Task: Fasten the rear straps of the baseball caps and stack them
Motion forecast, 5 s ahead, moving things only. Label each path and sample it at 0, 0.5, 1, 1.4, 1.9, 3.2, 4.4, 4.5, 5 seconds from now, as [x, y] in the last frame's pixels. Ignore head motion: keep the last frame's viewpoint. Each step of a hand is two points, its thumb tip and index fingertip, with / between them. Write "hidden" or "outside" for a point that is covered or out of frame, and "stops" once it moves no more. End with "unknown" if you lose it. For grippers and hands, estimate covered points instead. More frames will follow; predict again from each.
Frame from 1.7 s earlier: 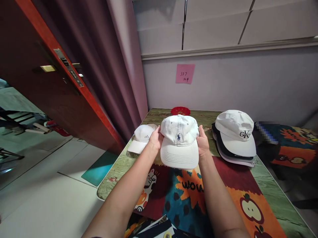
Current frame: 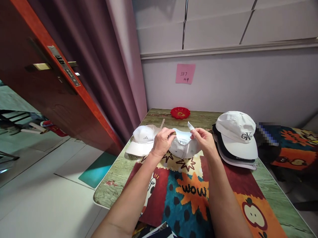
left hand: [176, 136]/[177, 134] [176, 136]/[176, 132] [178, 136]/[178, 132] [178, 138]/[178, 134] [180, 138]/[179, 134] [178, 139]/[179, 135] [182, 139]/[182, 135] stops
right hand: [192, 131]/[192, 135] [193, 132]/[195, 133] [190, 131]/[188, 134] [186, 134]/[185, 137] [188, 134]/[187, 141] [186, 136]/[186, 143] stops

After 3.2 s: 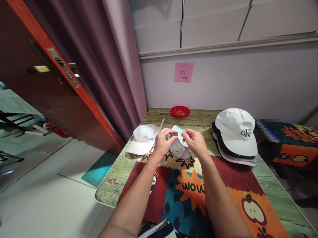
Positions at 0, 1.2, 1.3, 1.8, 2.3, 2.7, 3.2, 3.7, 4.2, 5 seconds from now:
right hand: [184, 134]/[184, 141] [184, 133]/[185, 140] [184, 133]/[185, 140] [183, 135]/[185, 141] [181, 134]/[182, 139] [179, 135]/[178, 138] [179, 135]/[180, 140] [180, 136]/[180, 140] [179, 136]/[180, 140] [180, 135]/[181, 134]

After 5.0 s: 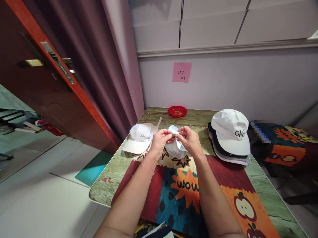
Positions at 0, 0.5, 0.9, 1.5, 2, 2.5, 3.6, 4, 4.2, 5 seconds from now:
white cap with polo player logo: [175, 145] [177, 144] [175, 145] [174, 145] [175, 144] [176, 143] [176, 143] [177, 142] [181, 138] [174, 140]
left hand: [175, 135]/[171, 133] [177, 137]/[174, 135] [176, 135]/[174, 134] [167, 135]/[166, 134] [172, 136]/[172, 134] [172, 142]/[174, 139] [177, 137]/[177, 137] [175, 131]/[174, 129] [175, 120]/[173, 121] [155, 115]/[165, 118]
right hand: [176, 135]/[178, 134] [178, 136]/[179, 140] [173, 139]/[175, 132] [173, 139]/[173, 137] [174, 142]/[177, 143] [174, 138]/[175, 141] [176, 134]/[178, 137] [188, 137]/[190, 142] [195, 121]/[195, 129] [197, 132]/[186, 132]

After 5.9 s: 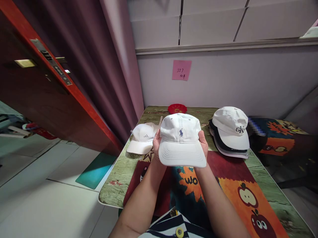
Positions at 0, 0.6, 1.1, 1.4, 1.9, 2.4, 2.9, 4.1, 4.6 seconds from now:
white cap with polo player logo: [181, 138] [172, 135] [206, 107] [240, 103] [236, 118] [233, 124] [232, 121] [233, 125] [233, 125]
cream cap with small striped logo: [142, 138] [142, 138] [142, 138] [142, 138] [142, 138] [142, 138] [142, 138] [145, 138] [163, 129]
left hand: [161, 129]/[171, 126] [151, 126]/[164, 120] [182, 151]/[182, 152] [180, 159]/[182, 161] [180, 159]/[182, 161] [180, 159]/[182, 161] [180, 159]/[182, 161] [153, 136]/[136, 126] [167, 132]/[149, 113]
right hand: [199, 131]/[186, 127] [201, 138]/[184, 136] [223, 115]/[223, 109] [247, 125]/[248, 121] [245, 134]/[248, 131] [245, 140]/[261, 143] [222, 129]/[256, 127] [196, 121]/[199, 119] [182, 125]/[176, 130]

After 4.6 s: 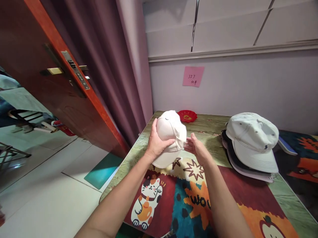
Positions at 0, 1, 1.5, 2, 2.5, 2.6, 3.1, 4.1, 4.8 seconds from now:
cream cap with small striped logo: [170, 137] [186, 156] [190, 140] [187, 153] [188, 151] [188, 151] [190, 152] [191, 151] [194, 152]
left hand: [174, 141]/[156, 119] [176, 146]/[177, 152] [176, 130]/[175, 130] [178, 144]/[179, 143] [184, 143]/[180, 139] [182, 142]/[181, 136] [184, 140]/[186, 136] [193, 138]/[191, 132] [198, 140]/[196, 134]
right hand: [191, 134]/[184, 139] [205, 137]/[202, 133] [207, 140]/[208, 134] [205, 140]/[202, 137] [204, 137]/[201, 134] [202, 138]/[201, 137] [202, 136]/[201, 139] stops

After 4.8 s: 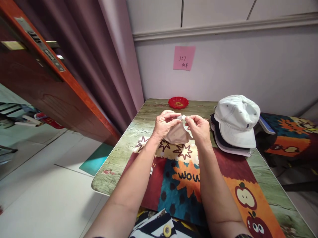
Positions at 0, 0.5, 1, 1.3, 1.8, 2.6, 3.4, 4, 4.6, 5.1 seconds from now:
left hand: [182, 121]/[181, 115] [181, 122]/[181, 117] [182, 125]/[182, 120] [179, 125]/[179, 121] [180, 127]/[180, 123] [179, 127]/[178, 123] [181, 129]/[181, 126] [175, 127]/[173, 128] [173, 130]/[173, 132] [174, 126]/[171, 128]
right hand: [186, 117]/[186, 122] [185, 118]/[186, 124] [183, 121]/[186, 127] [184, 120]/[184, 124] [182, 125]/[183, 129] [182, 123]/[182, 125] [179, 125]/[182, 132] [187, 124]/[189, 132] [179, 130]/[180, 134] [184, 132]/[184, 133]

